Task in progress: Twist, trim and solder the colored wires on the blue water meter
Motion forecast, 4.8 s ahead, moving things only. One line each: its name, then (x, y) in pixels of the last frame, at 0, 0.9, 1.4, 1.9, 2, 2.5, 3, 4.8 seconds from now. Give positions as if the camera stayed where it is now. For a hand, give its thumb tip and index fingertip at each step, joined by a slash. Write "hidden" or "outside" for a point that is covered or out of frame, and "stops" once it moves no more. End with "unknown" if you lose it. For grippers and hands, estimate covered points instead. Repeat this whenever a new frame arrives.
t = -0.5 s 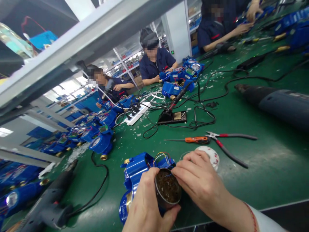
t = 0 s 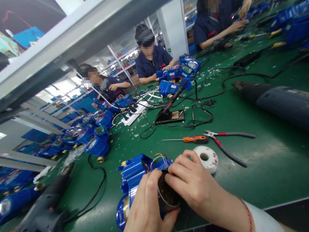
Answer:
round metal flux tin: (167, 192) (131, 137) (138, 146) stops
black and red soldering iron: (175, 98) (175, 98) (175, 98) (175, 98) (175, 98) (175, 98) (175, 98) (268, 199)
left hand: (164, 202)/(160, 172) (137, 135)/(129, 127) (133, 142)/(132, 139) (148, 171)/(154, 173) (147, 171)/(154, 173) (148, 172)/(154, 174) (148, 170)/(154, 173) (150, 168)/(152, 172)
right hand: (169, 180)/(169, 182) (188, 175)/(180, 174) (169, 166)/(166, 170) (166, 161)/(168, 169) (166, 162)/(168, 169) (175, 166)/(168, 164) (176, 103)/(177, 105) (260, 195)/(261, 187)

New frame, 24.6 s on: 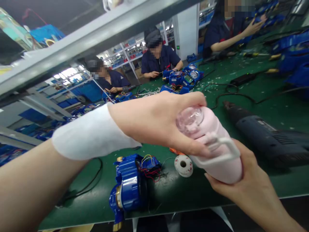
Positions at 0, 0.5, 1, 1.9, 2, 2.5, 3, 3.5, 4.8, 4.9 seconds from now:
pink thermos bottle: (223, 159) (228, 151) (240, 150) (192, 131) (190, 130) (184, 126) (182, 124) (183, 125) (183, 125) (185, 126)
pink thermos lid with straw: (197, 125) (211, 115) (218, 108) (88, 122) (91, 122) (94, 121) (95, 124) (95, 126) hidden hidden
left hand: (208, 143)/(201, 121) (212, 131)/(215, 111) (208, 113)/(246, 96) (80, 116)/(97, 110) (86, 119)/(98, 111) (89, 116)/(99, 112) (90, 120)/(101, 117) (90, 122)/(100, 117) unknown
right hand: (211, 167)/(224, 138) (215, 161)/(232, 135) (222, 157)/(242, 131) (194, 144)/(197, 121) (192, 144)/(195, 120) (189, 137)/(188, 118) (187, 134)/(186, 118) (188, 134)/(187, 119) (183, 140)/(189, 115) (185, 143)/(190, 115)

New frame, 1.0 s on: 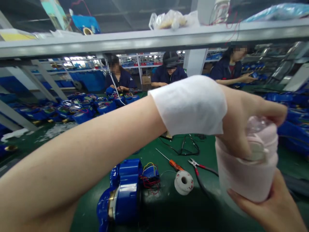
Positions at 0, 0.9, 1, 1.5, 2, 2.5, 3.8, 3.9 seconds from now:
pink thermos bottle: (246, 177) (198, 149) (196, 148) (188, 142) (186, 140) (186, 140) (192, 142) (195, 143)
pink thermos lid with straw: (256, 139) (113, 115) (114, 116) (112, 115) (109, 118) (109, 120) hidden hidden
left hand: (253, 141)/(277, 135) (112, 108)/(123, 106) (114, 112)/(122, 107) (111, 109)/(117, 107) (108, 113)/(116, 112) (107, 115)/(114, 113) unknown
right hand: (231, 180)/(247, 160) (199, 162)/(204, 141) (197, 161)/(202, 140) (192, 154)/(193, 136) (190, 151)/(190, 135) (190, 150)/(190, 136) (190, 156)/(198, 134) (193, 159)/(200, 134)

